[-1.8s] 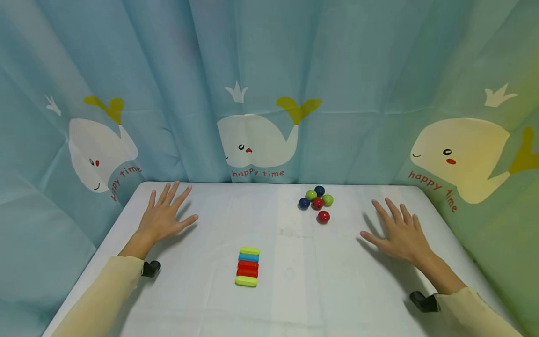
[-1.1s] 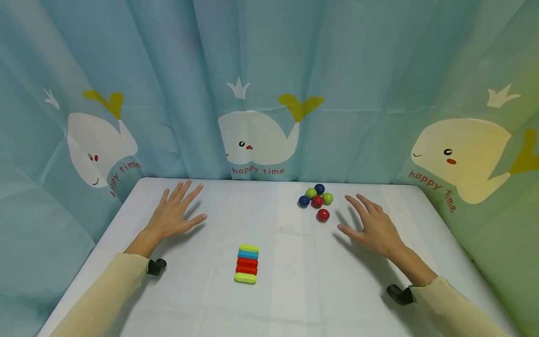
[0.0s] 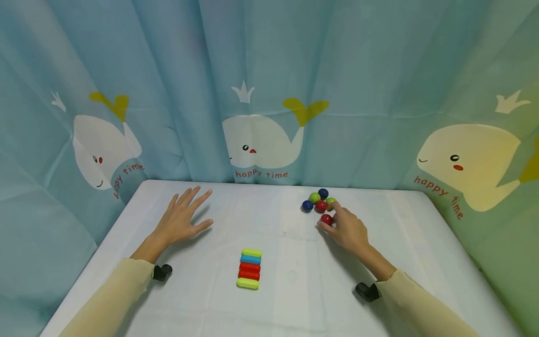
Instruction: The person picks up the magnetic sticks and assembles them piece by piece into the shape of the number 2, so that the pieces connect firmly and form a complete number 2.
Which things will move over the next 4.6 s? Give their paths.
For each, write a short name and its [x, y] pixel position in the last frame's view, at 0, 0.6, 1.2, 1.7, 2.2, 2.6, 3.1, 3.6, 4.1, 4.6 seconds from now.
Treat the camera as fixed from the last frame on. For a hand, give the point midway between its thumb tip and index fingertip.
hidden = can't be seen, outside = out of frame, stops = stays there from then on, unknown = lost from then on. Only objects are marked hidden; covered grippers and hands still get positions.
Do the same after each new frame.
yellow-green magnetic stick: [252, 252] [252, 252] [252, 252] [252, 252] [252, 252] [253, 250] [253, 250] [253, 249] [253, 242] [259, 230]
left hand: [221, 208] [226, 209] [247, 227] [261, 245] [263, 249] [264, 249] [264, 251] [264, 252] [264, 244] [269, 233]

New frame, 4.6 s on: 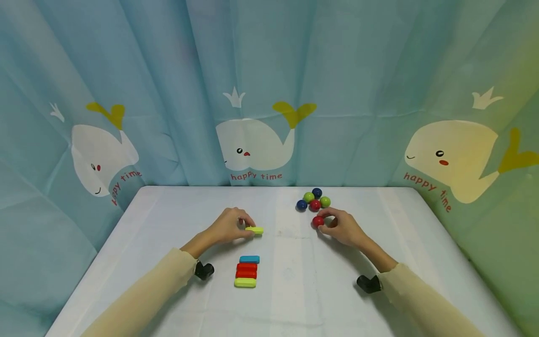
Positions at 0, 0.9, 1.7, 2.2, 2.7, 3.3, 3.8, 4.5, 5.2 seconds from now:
red magnetic ball: [318, 222] [298, 222] [298, 221] [301, 222] [301, 222] [306, 223] stops
yellow-green magnetic stick: [254, 229] [276, 219] [285, 220] [287, 221] [287, 220] [292, 223] stops
left hand: [265, 232] [286, 221] [295, 222] [297, 222] [297, 222] [303, 210] [314, 204] [314, 206] [308, 204]
right hand: [329, 223] [310, 224] [309, 223] [310, 224] [311, 223] [316, 224] stops

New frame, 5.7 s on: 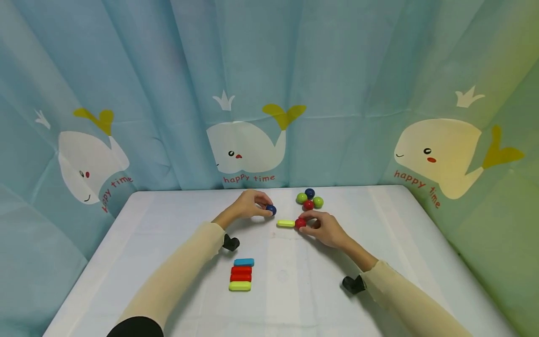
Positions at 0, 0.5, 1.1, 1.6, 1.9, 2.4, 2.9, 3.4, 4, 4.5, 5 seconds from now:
red magnetic ball: [301, 224] [300, 223] [298, 223] [297, 223] [294, 221] [286, 217] [283, 210] stops
yellow-green magnetic stick: [286, 224] [286, 224] [286, 224] [283, 223] [280, 222] [272, 217] [270, 211] stops
dark blue magnetic ball: [270, 211] [266, 219] [268, 221] [268, 221] [265, 221] [258, 216] [257, 210] stops
left hand: [283, 211] [278, 220] [279, 222] [280, 222] [277, 221] [270, 216] [268, 210] stops
right hand: [311, 225] [311, 225] [308, 224] [307, 224] [304, 222] [296, 217] [294, 210] stops

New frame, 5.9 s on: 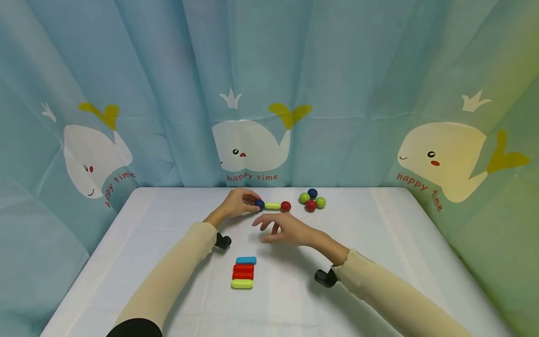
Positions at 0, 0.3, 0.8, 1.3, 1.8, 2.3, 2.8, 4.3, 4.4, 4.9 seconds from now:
light blue magnetic stick: [246, 260] [246, 260] [246, 260] [246, 259] [248, 258] [255, 249] [269, 238] [292, 228] [293, 227] [290, 221]
right hand: [268, 234] [258, 249] [252, 258] [256, 261] [257, 260] [265, 250] [280, 237] [304, 226] [304, 225] [302, 216]

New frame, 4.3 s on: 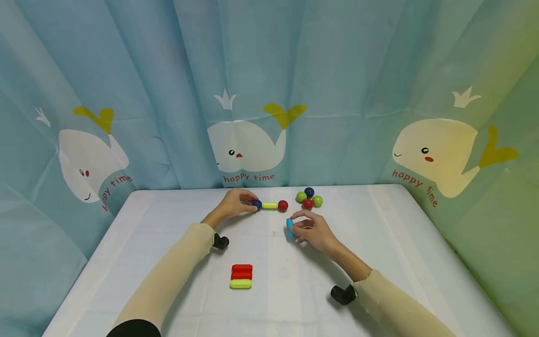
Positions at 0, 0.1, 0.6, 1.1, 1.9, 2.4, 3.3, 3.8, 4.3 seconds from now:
light blue magnetic stick: [290, 227] [290, 227] [288, 220] [285, 217] stops
right hand: [301, 225] [301, 224] [299, 215] [296, 213] [293, 213] [294, 213] [294, 214] [305, 208] [327, 202]

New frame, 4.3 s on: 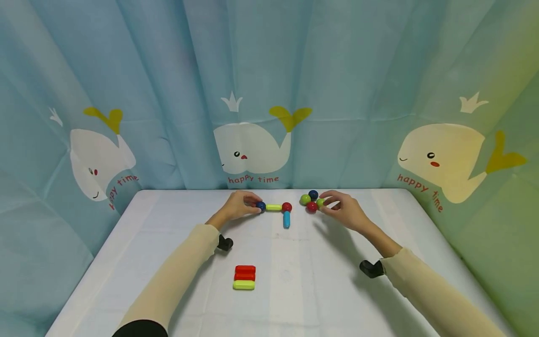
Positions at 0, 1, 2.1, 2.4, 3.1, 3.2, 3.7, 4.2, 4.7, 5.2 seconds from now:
green magnetic ball: [321, 203] [321, 203] [321, 204] [323, 204] [326, 212] [325, 214] [312, 225] [297, 234] [294, 236] [294, 237]
right hand: [331, 204] [334, 201] [332, 203] [333, 204] [337, 212] [337, 214] [324, 225] [308, 235] stops

